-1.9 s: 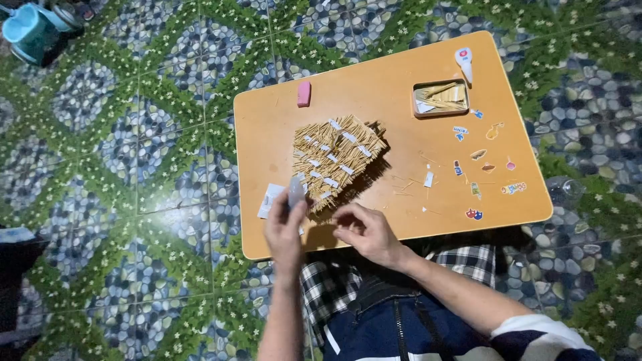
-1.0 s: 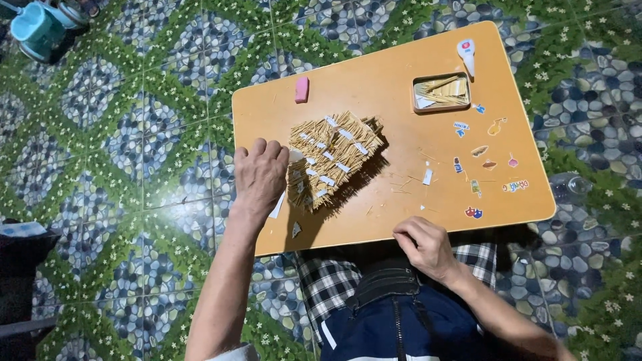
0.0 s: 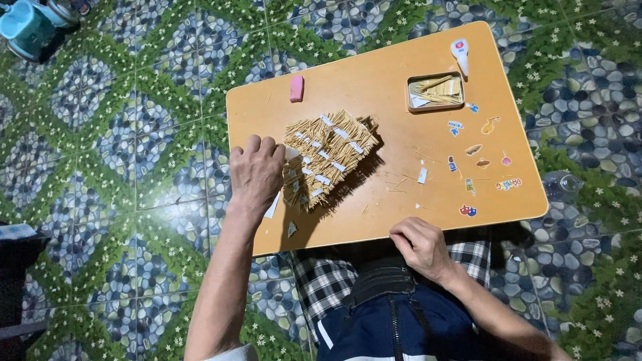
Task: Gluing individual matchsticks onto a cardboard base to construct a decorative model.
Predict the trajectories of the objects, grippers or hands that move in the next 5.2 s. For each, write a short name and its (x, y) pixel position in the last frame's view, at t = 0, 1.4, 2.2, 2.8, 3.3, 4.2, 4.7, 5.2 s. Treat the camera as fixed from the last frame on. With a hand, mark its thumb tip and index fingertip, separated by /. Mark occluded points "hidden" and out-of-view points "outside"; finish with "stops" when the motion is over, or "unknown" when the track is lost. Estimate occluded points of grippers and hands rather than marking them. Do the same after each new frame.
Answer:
small translucent glue bottle: (290, 153) (287, 154) (286, 154) (281, 166) (321, 225) (346, 222) stops
left hand: (275, 155)/(277, 153) (271, 157)/(276, 158) (277, 159)/(274, 156) (282, 176)/(275, 164) (332, 230)/(324, 218) (350, 227)/(344, 220) stops
right hand: (393, 233)/(392, 235) (394, 233)/(394, 236) (393, 234)/(393, 236) (394, 227)/(394, 230) (374, 212)/(379, 214) (354, 190)/(369, 191) (305, 157)/(319, 158) (311, 156)/(319, 161)

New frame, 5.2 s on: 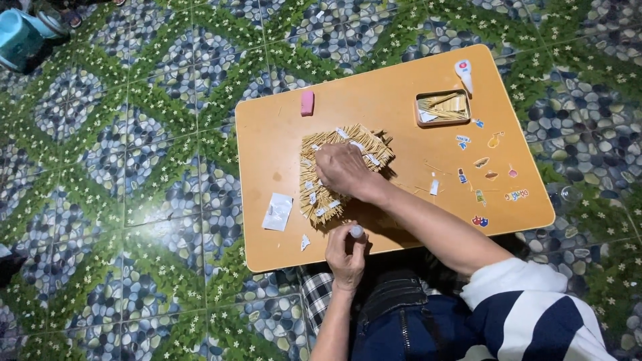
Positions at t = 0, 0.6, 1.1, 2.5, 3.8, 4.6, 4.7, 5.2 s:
small translucent glue bottle: (356, 232) (357, 232) (359, 228) (373, 226) (426, 139) stops
left hand: (366, 233)/(356, 226) (367, 234)/(357, 226) (367, 233)/(355, 224) (377, 233)/(370, 223) (376, 230)/(371, 222) (378, 231)/(375, 220) (376, 232)/(373, 221) (367, 232)/(365, 225)
right hand: (320, 163)/(328, 169) (321, 158)/(322, 166) (320, 161)/(319, 164) (376, 236)/(372, 217) (408, 195)/(412, 196) (382, 221)/(390, 223) (383, 217)/(390, 220) (377, 221)/(385, 223)

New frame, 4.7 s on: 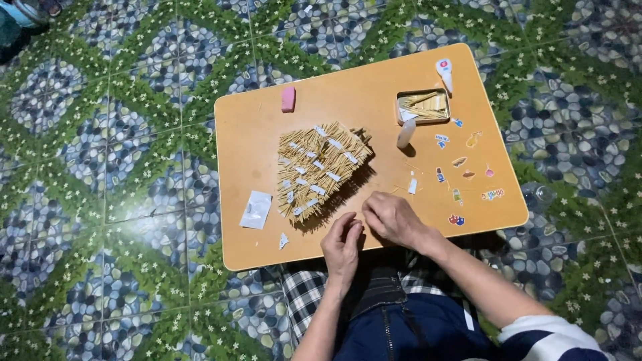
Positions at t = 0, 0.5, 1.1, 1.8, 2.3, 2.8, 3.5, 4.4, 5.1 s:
left hand: (358, 226)/(355, 214) (349, 226)/(347, 218) (332, 226)/(331, 220) (340, 233)/(343, 236) (287, 220)/(290, 218) (285, 194)/(267, 178) (295, 193)/(274, 170) (297, 194)/(276, 171) (279, 227)/(269, 221)
right hand: (364, 211)/(371, 214) (360, 214)/(368, 216) (359, 210)/(366, 213) (335, 227)/(342, 229) (295, 186)/(304, 194) (287, 172)/(297, 176) (287, 170)/(294, 176) (293, 179)/(296, 187) (358, 198)/(352, 199)

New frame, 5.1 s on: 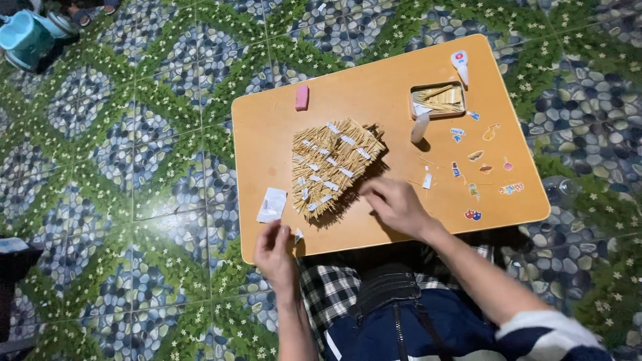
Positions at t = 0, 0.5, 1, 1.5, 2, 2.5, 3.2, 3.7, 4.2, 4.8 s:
left hand: (289, 225)/(279, 220) (331, 244)/(330, 238) (373, 249)/(369, 254) (372, 240)/(366, 243) (369, 235)/(365, 237) (347, 224)/(346, 226) (310, 166)/(308, 161) (307, 177)/(311, 169) (285, 180)/(280, 170) (292, 211)/(284, 204)
right hand: (367, 196)/(361, 197) (442, 235)/(426, 228) (405, 214)/(396, 210) (340, 139)/(346, 134) (335, 139)/(339, 140) (331, 140)/(335, 143) (310, 161)/(306, 150) (318, 163)/(319, 162) (335, 154)/(339, 157) (341, 161)/(346, 163)

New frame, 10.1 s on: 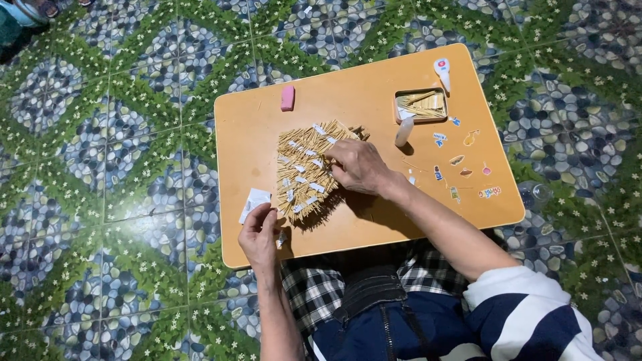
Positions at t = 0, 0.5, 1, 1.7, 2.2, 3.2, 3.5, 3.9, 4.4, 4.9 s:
right hand: (334, 163)/(327, 156) (327, 164)/(328, 165) (324, 166)/(330, 168) (327, 163)/(331, 164) (331, 165)/(327, 158) (319, 158)/(319, 159) (317, 159)/(317, 159) (319, 158)/(319, 161) (318, 160)/(320, 162) (322, 163)/(319, 158)

